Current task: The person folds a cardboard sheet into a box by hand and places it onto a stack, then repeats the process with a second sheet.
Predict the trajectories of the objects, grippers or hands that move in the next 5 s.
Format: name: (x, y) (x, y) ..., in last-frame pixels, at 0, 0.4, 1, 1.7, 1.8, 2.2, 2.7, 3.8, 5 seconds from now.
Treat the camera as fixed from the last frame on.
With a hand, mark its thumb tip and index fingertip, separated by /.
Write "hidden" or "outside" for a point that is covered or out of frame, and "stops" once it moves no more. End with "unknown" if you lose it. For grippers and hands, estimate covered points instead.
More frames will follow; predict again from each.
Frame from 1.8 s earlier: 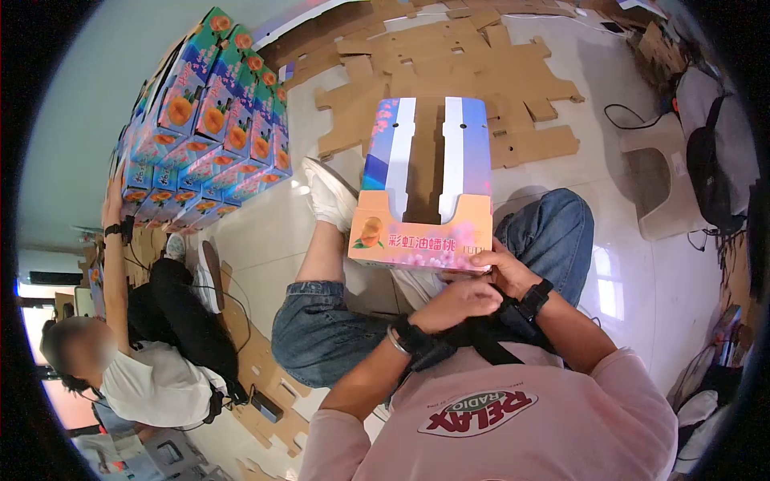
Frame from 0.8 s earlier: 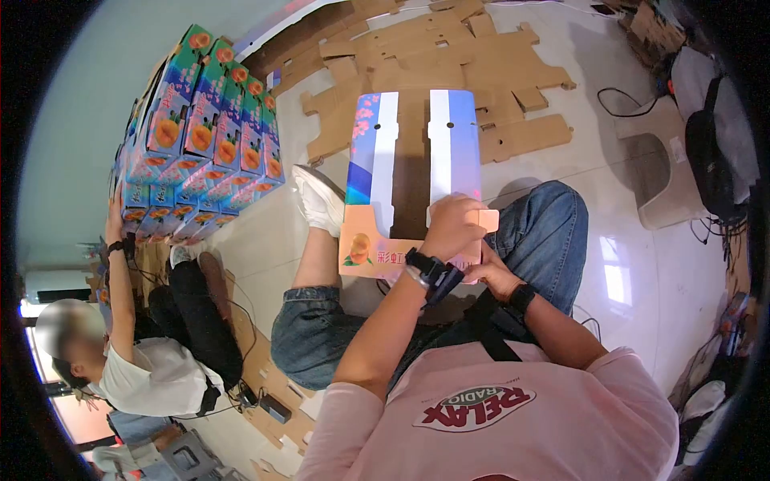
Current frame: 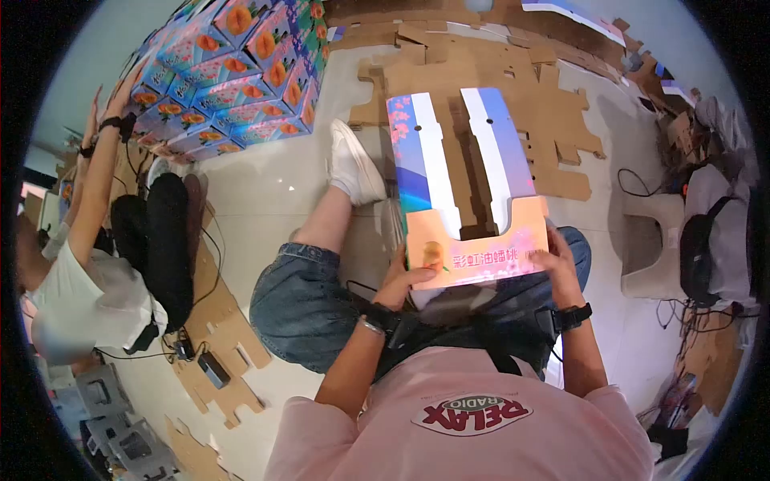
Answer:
colorful peach-print cardboard box: (467, 186) (464, 189) (463, 189) (479, 165) (467, 156) (464, 214) (463, 209) (475, 216) (493, 107)
left hand: (432, 272)/(423, 240) (434, 277)/(421, 242) (434, 280)/(427, 249) (477, 273)/(446, 227) (483, 277)/(449, 227) (381, 250)/(368, 233) (390, 238)/(397, 236) (355, 252)/(377, 244) (413, 160)/(405, 162)
right hand: (535, 256)/(537, 226) (418, 243)/(424, 216) (406, 252)/(408, 232) (504, 260)/(485, 249) (510, 256)/(490, 240) (567, 255)/(549, 248) (566, 265)/(549, 248) (585, 276)/(574, 270) (591, 186)/(591, 184)

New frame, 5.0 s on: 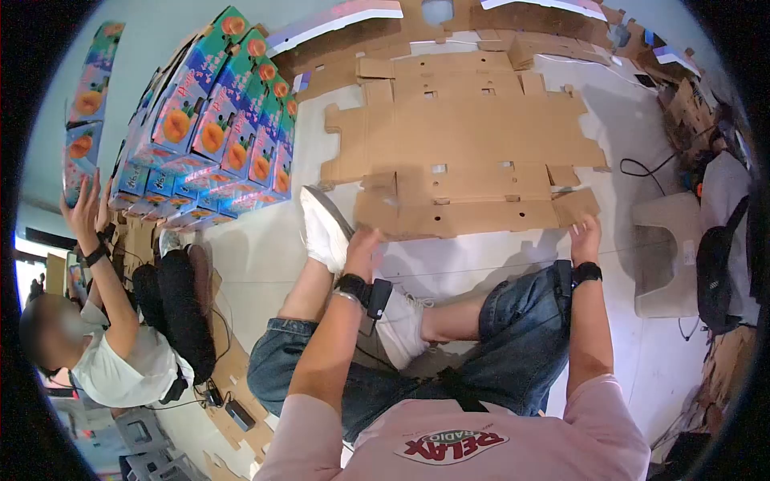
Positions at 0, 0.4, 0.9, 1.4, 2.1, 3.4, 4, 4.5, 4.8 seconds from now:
colorful peach-print cardboard box: (91, 108) (91, 108) (91, 108) (91, 108) (91, 108) (156, 77) (160, 75) (345, 6) (363, 107)
left hand: (373, 228)/(372, 226) (370, 221)/(370, 225) (373, 225)/(377, 233) (411, 234)/(396, 214) (395, 246)/(389, 207) (116, 80)/(81, 79) (137, 115)/(124, 98) (313, 82)/(290, 20) (383, 156)/(354, 120)
right hand: (586, 211)/(588, 205) (573, 212)/(567, 211) (574, 216)/(569, 215) (584, 223)/(582, 224) (572, 218)/(574, 218) (485, 201)/(505, 180) stops

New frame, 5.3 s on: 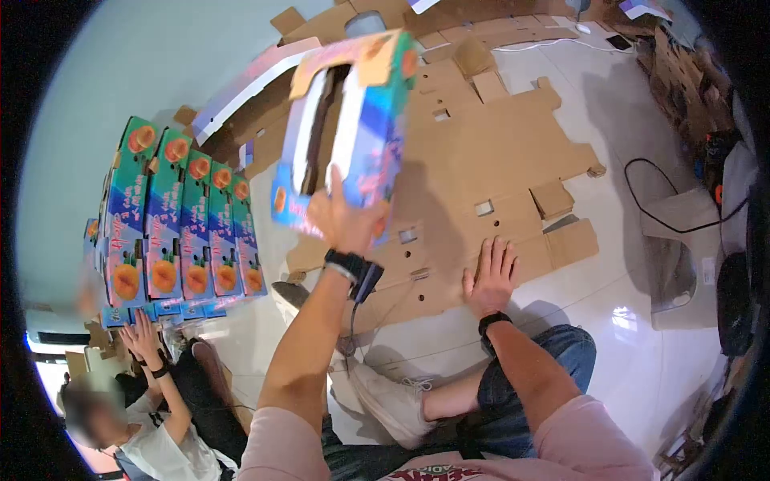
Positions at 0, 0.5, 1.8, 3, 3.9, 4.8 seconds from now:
colorful peach-print cardboard box: (344, 135) (424, 122) (387, 231) (425, 290) (402, 356) (388, 345)
left hand: (381, 206)/(332, 167) (431, 182)/(406, 127) (443, 328)/(381, 272) (363, 426)/(355, 376) outside/(355, 443) outside/(350, 440)
right hand: (469, 272)/(490, 241) (470, 268)/(490, 238) (491, 337)/(473, 320) (497, 371)/(482, 360) (354, 476)/(357, 455) outside/(423, 479)

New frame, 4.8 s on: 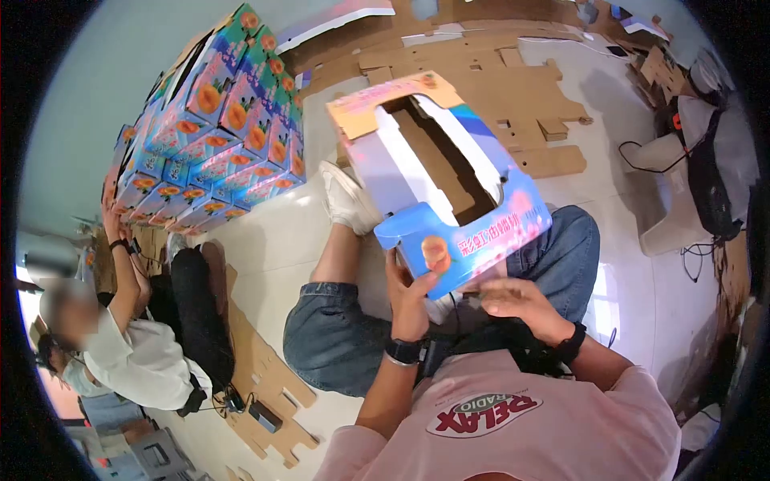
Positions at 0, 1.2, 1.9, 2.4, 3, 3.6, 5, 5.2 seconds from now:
colorful peach-print cardboard box: (439, 180) (455, 205) (455, 205) (457, 200) (456, 173) (482, 174) (469, 192) (461, 200)
left hand: (438, 276)/(409, 237) (362, 289)/(374, 279) (365, 290)/(375, 279) (362, 295)/(379, 279) (479, 263)/(485, 257) (523, 261)/(512, 238) (420, 254)/(411, 237) (420, 275)/(419, 258)
right hand: (487, 314)/(478, 292) (572, 221)/(543, 194) (571, 195)/(548, 188) (587, 202)/(564, 191) (513, 242)/(493, 230) (531, 256)/(525, 219) (535, 259)/(516, 227) (540, 264)/(517, 234)

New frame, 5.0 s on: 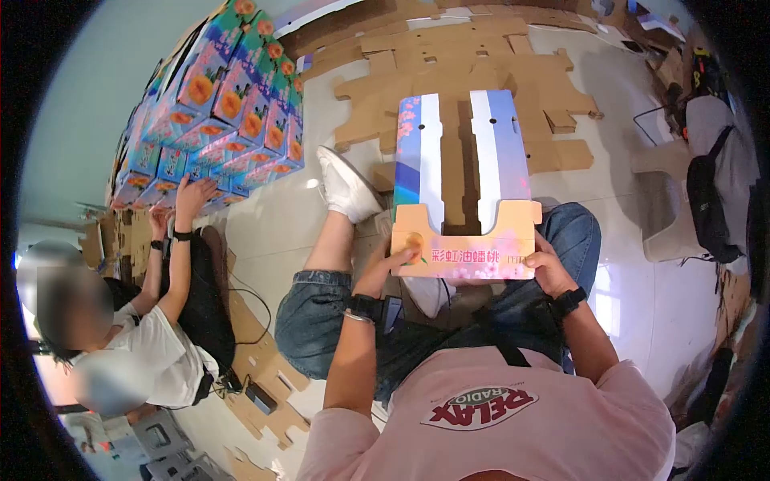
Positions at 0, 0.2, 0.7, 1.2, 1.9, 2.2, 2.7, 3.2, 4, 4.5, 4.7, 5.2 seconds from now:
colorful peach-print cardboard box: (464, 186) (456, 194) (444, 194) (441, 192) (440, 196) (450, 193) (436, 166) (447, 203) (449, 200) (469, 185) (469, 166) (461, 62)
left hand: (410, 249)/(403, 230) (410, 270)/(412, 251) (427, 276)/(416, 244) (427, 284)/(413, 248) (422, 280)/(418, 251) (423, 273)/(419, 248) (455, 289)/(419, 244) (347, 254)/(364, 238) (367, 252)/(375, 246) (360, 250)/(370, 237) (361, 240)/(368, 229) (387, 134)/(399, 134)
right hand: (529, 261)/(513, 225) (535, 266)/(514, 231) (479, 239)/(477, 192) (397, 258)/(397, 228) (398, 261)/(398, 240) (446, 298)/(445, 280) (502, 260)/(489, 240) (565, 222)/(545, 213) (552, 241)/(549, 227) (583, 244)/(568, 238) (589, 240)/(575, 232) (606, 121)/(588, 116)

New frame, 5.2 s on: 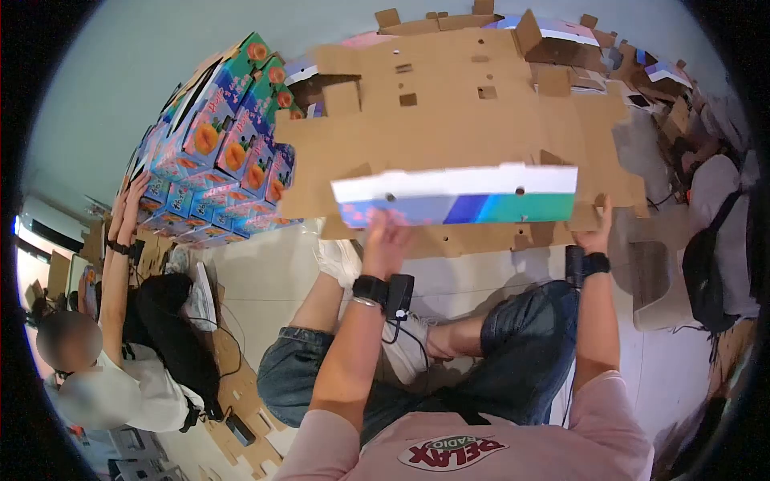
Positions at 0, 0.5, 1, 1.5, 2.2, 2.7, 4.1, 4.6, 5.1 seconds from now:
colorful peach-print cardboard box: (457, 138) (460, 168) (461, 158) stops
left hand: (375, 213)/(390, 210) (395, 240)/(392, 241) (405, 238)/(401, 239) (410, 250)/(405, 246) (443, 264)/(440, 266) (418, 267)/(400, 223) (424, 258)/(405, 220) stops
right hand: (602, 197)/(584, 191) (555, 231)/(551, 236) (540, 223)/(546, 212) (568, 237)/(565, 243) unknown

